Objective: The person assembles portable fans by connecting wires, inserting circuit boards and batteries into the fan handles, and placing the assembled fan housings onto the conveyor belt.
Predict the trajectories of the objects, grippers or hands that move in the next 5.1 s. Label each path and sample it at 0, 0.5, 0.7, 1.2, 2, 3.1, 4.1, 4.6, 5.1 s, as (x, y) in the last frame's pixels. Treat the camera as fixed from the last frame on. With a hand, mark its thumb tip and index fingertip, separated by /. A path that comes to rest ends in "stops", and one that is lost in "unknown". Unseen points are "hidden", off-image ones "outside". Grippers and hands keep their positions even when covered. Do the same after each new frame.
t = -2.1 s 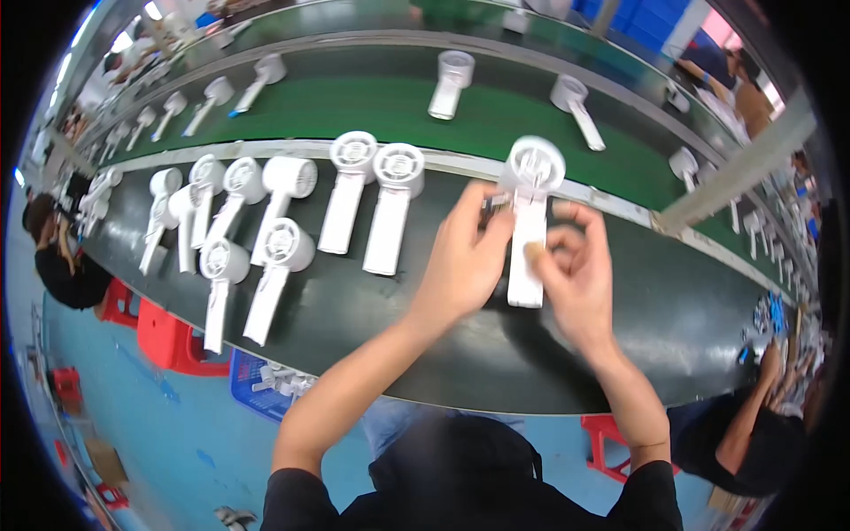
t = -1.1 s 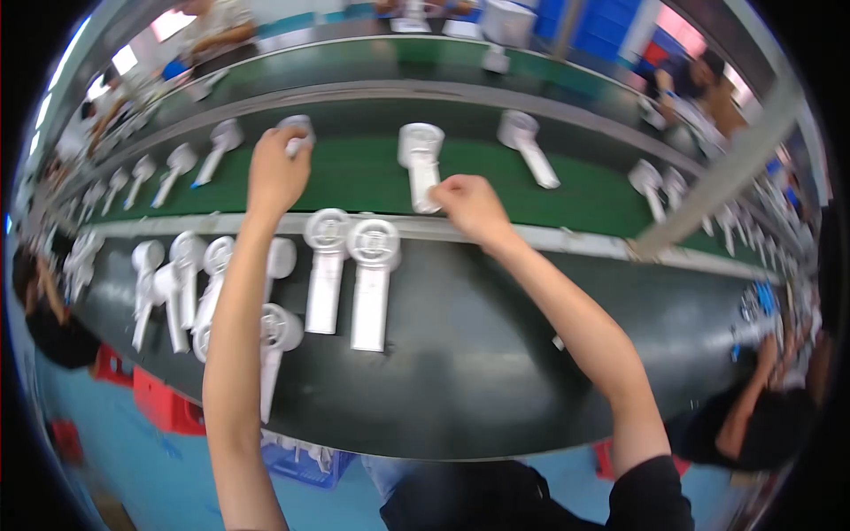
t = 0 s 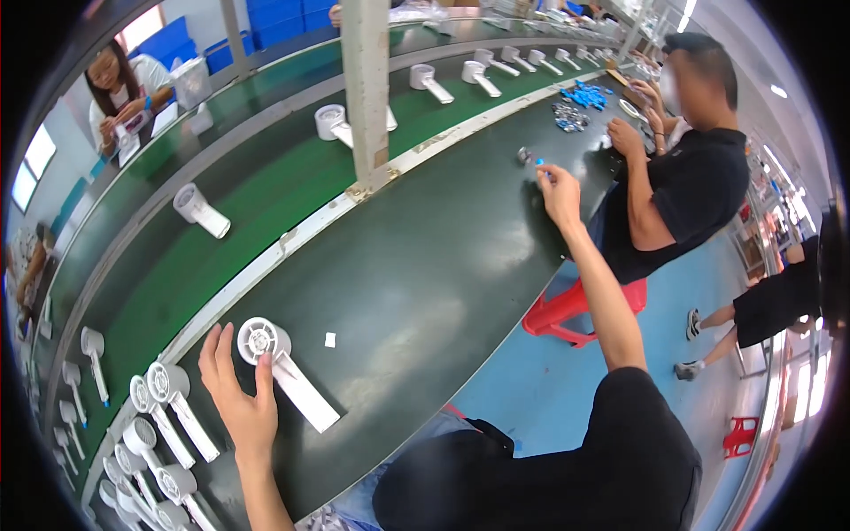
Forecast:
white fan housing: (283, 368) (281, 363) (281, 363) (280, 365) (284, 363) (290, 362) (294, 367) (294, 362) (229, 364)
blue battery with circuit board: (534, 161) (249, 408) (216, 442) (237, 429) (261, 412) (284, 414) (296, 416) (301, 413) (255, 413)
left hand: (259, 359)/(227, 326) (271, 384)/(265, 352) (234, 409)/(239, 386) (295, 385)/(289, 377) (281, 389)/(265, 371) (286, 395)/(274, 371) (296, 402)/(284, 378) (297, 400)/(288, 376) (239, 376)/(223, 356)
right hand: (540, 171)/(541, 166) (350, 402)/(332, 392) (348, 368)/(330, 351) (311, 367)/(290, 358) (291, 376)/(286, 369) (297, 376)/(292, 371) (306, 374)/(297, 372) (305, 377)/(298, 376) (253, 370)/(246, 344)

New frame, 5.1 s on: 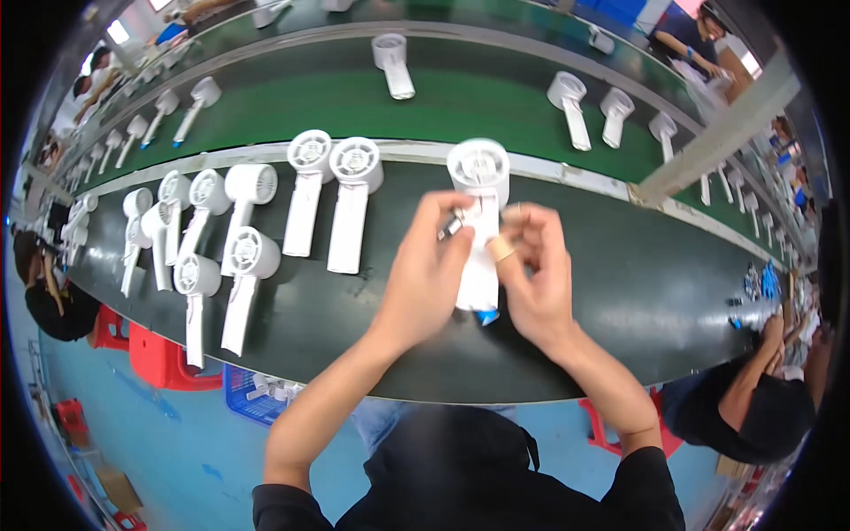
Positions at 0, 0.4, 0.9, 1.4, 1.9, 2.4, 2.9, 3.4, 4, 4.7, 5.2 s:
white fan housing: (479, 215) (263, 77) (281, 77) (257, 92) stops
white fan housing: (393, 65) (393, 65) (393, 65) (381, 67) (492, 277) (541, 280) (512, 289) (512, 283) (517, 287) stops
blue battery with circuit board: (471, 279) (261, 117) (258, 130) (267, 132) (289, 137) stops
blue battery with circuit board: (734, 317) (734, 317) (734, 317) (734, 317) (695, 303) (526, 321) (491, 307) (463, 296) (489, 296) stops
left hand: (473, 233)/(468, 203) (261, 83)/(251, 69) (298, 51)/(285, 38) (388, 45)/(373, 24) (496, 261)/(490, 204) (525, 325)/(537, 285) (499, 322)/(495, 309) (488, 300)/(482, 293) (486, 307)/(495, 279) stops
right hand: (494, 241)/(505, 215) (483, 173)/(495, 196) (524, 262)/(537, 267) (704, 272)/(713, 264) (691, 294)/(698, 289) (528, 337)/(562, 278) (532, 303)/(524, 288) (501, 305)/(505, 293) (504, 304)/(511, 292) (508, 300)/(516, 293) (508, 301)/(518, 295)

